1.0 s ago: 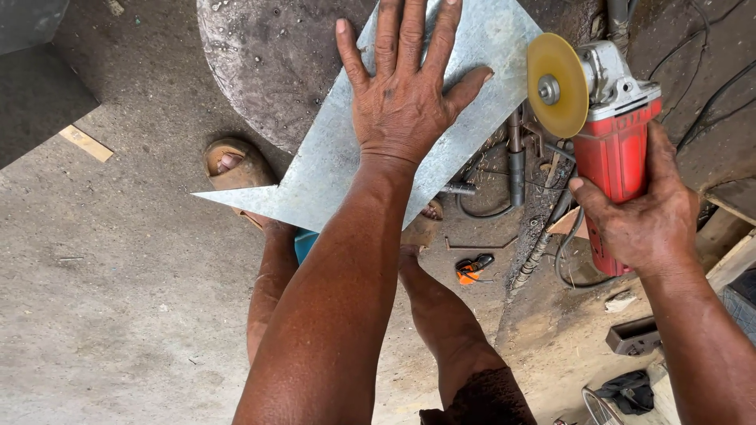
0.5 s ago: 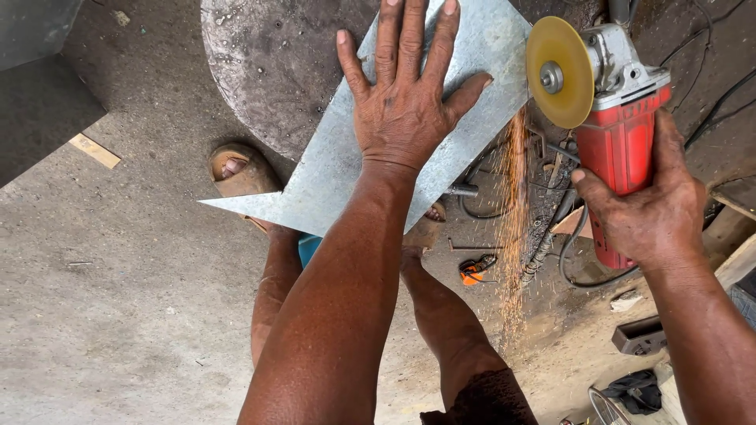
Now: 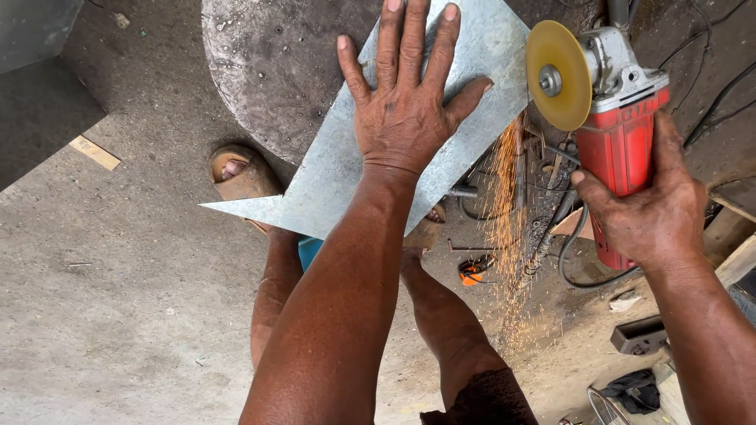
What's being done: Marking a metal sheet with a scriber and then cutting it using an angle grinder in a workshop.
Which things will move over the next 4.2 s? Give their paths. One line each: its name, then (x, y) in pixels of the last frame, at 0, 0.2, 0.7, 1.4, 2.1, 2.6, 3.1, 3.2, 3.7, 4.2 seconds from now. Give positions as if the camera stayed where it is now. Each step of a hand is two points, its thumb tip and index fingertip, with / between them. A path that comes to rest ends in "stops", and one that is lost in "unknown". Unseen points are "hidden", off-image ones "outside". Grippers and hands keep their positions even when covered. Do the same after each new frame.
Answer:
red angle grinder with yellow disc: (615, 135) (608, 140) (617, 121) (607, 116) (605, 156) (642, 165) (742, 260) outside (745, 311) (644, 322)
flat galvanized metal sheet with pointed tips: (409, 113) (408, 115) (407, 113) (405, 114) (407, 115) (432, 133) (415, 142) (422, 157) (445, 318) (446, 361)
left hand: (493, 73)/(454, 10) (492, 74)/(452, 10) (491, 70)/(451, 8) (491, 71)/(449, 9) (488, 71)/(447, 6) (487, 89)/(469, 31) (415, 200)/(449, 153) (420, 209)/(452, 157) (388, 364)/(393, 311) (393, 395)/(406, 360)
right hand: (582, 178)/(651, 107) (578, 183)/(639, 118) (582, 168)/(650, 96) (580, 162)/(642, 93) (580, 192)/(655, 129) (594, 181)/(680, 156) (695, 264)/(743, 248) (709, 282)/(746, 268) (655, 298)/outside (584, 302)/(729, 362)

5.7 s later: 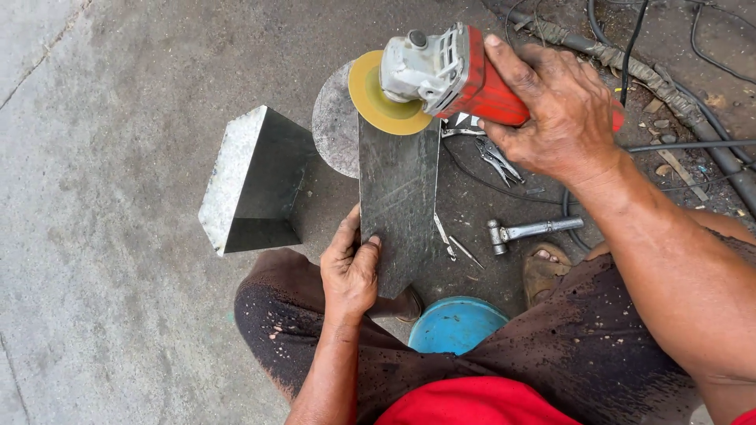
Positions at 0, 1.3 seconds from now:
red angle grinder with yellow disc: (484, 83) (521, 67)
left hand: (374, 239)/(364, 206) (359, 248)/(352, 217)
right hand: (489, 120)/(494, 41) (523, 110)/(531, 25)

